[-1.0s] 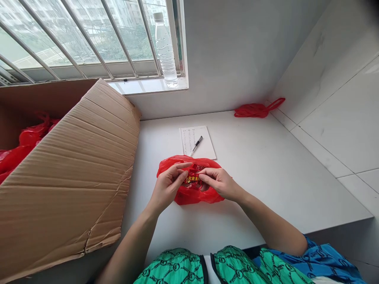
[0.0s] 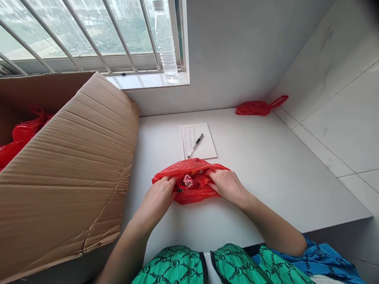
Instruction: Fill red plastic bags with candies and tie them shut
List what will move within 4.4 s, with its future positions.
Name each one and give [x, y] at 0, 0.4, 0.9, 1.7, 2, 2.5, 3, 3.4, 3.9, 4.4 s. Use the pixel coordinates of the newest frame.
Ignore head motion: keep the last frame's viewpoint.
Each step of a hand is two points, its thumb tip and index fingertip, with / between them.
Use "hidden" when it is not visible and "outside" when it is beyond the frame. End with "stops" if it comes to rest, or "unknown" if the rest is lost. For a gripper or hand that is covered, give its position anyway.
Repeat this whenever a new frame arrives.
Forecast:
red plastic bag of candies: [191, 181] [193, 181] [197, 179] [197, 188] [193, 184] [192, 160] [200, 171] [197, 167] [196, 168] [188, 173]
left hand: [173, 189]/[178, 187] [173, 189]/[177, 187] [174, 168]/[176, 166] [171, 176]/[172, 177] [113, 152]/[117, 151] [148, 123]/[141, 98] [194, 151]/[210, 148] [190, 139]/[192, 137] [196, 148]/[202, 141] [179, 137]/[181, 132]
right hand: [211, 182]/[211, 180] [211, 179]/[211, 177] [232, 158]/[233, 161] [236, 164]/[238, 165] [258, 132]/[255, 138] [239, 125]/[232, 101] [198, 147]/[191, 150] [201, 143]/[196, 148] [203, 151]/[202, 151] [216, 184]/[221, 189]

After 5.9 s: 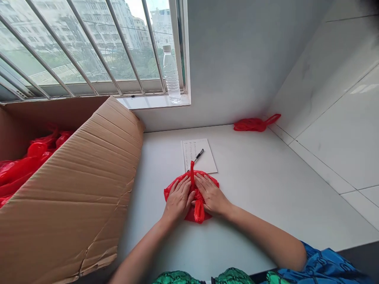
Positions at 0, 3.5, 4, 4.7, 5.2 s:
red plastic bag of candies: [251, 125] [251, 125] [248, 129] [225, 187] [201, 196]
right hand: [194, 200]/[192, 178] [242, 130]/[239, 132] [236, 141]/[238, 142] [241, 191]/[239, 194] [214, 180]/[210, 177]

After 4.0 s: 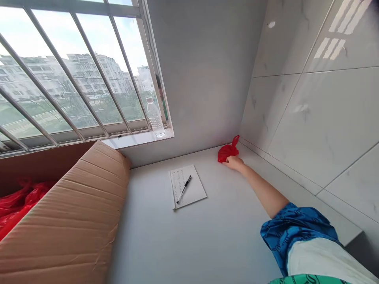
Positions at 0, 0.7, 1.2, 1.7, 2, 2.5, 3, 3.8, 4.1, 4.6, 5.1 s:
red plastic bag of candies: [228, 152] [214, 214] [191, 228] [193, 224] [192, 230] [188, 232] [188, 227] [187, 251] [189, 248] [189, 249] [187, 251]
right hand: [222, 164]/[224, 164] [232, 214]/[231, 218] [205, 208]/[201, 206] [205, 233]/[202, 219] [205, 220]/[210, 214] [203, 218]/[199, 209] [203, 220]/[198, 204] [198, 238]/[193, 221] [202, 231]/[195, 218] [199, 249]/[191, 219] [198, 238]/[194, 218]

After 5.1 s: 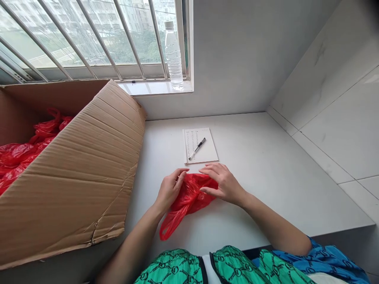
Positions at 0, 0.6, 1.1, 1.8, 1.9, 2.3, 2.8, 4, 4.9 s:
red plastic bag of candies: [193, 195] [196, 196] [195, 197] [196, 198] [195, 198] [203, 198] [203, 204] [159, 206] [198, 186]
left hand: [185, 173]/[188, 174] [203, 197]/[202, 176] [202, 196]/[201, 175] [204, 197]/[202, 176] [204, 198]/[202, 176] [213, 211]/[207, 183] [204, 211]/[199, 200] [147, 182]/[158, 188] [197, 176]/[200, 178]
right hand: [202, 188]/[201, 172] [198, 195]/[196, 172] [197, 195]/[195, 172] [197, 195]/[195, 172] [199, 195]/[195, 173] [213, 182]/[208, 167] [213, 185]/[208, 174] [206, 194]/[196, 189] [207, 176]/[198, 175]

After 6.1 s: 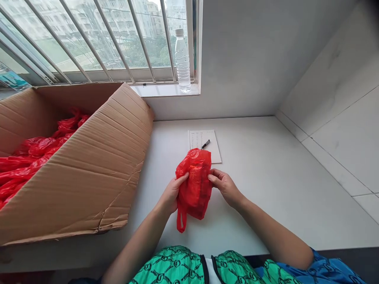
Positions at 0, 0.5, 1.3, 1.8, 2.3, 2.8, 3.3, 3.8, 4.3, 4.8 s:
red plastic bag of candies: [194, 184] [197, 186] [192, 186] [194, 189] [192, 180] [193, 182] [187, 175] [182, 172] [209, 186] [208, 194]
left hand: [190, 174]/[195, 175] [194, 176]/[200, 175] [190, 177]/[193, 175] [192, 177]/[194, 179] [187, 173]/[193, 174] [193, 178]/[194, 177] [187, 174]/[187, 171] [187, 179]/[186, 172] [189, 181]/[189, 167] [214, 193]/[213, 183]
right hand: [208, 175]/[203, 178] [207, 176]/[201, 172] [204, 183]/[198, 177] [206, 182]/[198, 175] [202, 185]/[197, 176] [205, 182]/[199, 175] [202, 195]/[194, 186] [209, 180]/[205, 176] [221, 165]/[218, 156] [222, 157]/[218, 157]

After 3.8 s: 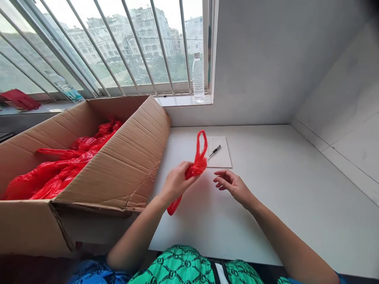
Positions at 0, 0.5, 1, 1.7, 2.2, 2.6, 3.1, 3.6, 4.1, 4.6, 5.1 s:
red plastic bag of candies: [194, 169] [218, 185] [217, 195] [209, 193] [196, 198] [209, 199] stops
black and clear pen: [213, 154] [213, 154] [213, 154] [213, 159] [224, 164] [231, 167] [226, 152] [243, 144] [232, 149] stops
black pen cap: [218, 148] [218, 148] [218, 148] [219, 152] [220, 154] [230, 160] [212, 162] stops
left hand: [198, 174]/[197, 169] [200, 176]/[200, 165] [223, 193]/[222, 184] [205, 181]/[197, 188] [203, 182]/[191, 187] [216, 177]/[212, 181] [213, 166]/[214, 165] [209, 167]/[209, 175] [210, 166]/[211, 173] stops
right hand: [217, 178]/[215, 175] [230, 165]/[228, 158] [231, 160]/[228, 159] [218, 158]/[216, 158] [228, 164]/[220, 164] [240, 170]/[232, 172] [223, 157]/[223, 158] [240, 146]/[236, 150] [224, 154]/[225, 158] stops

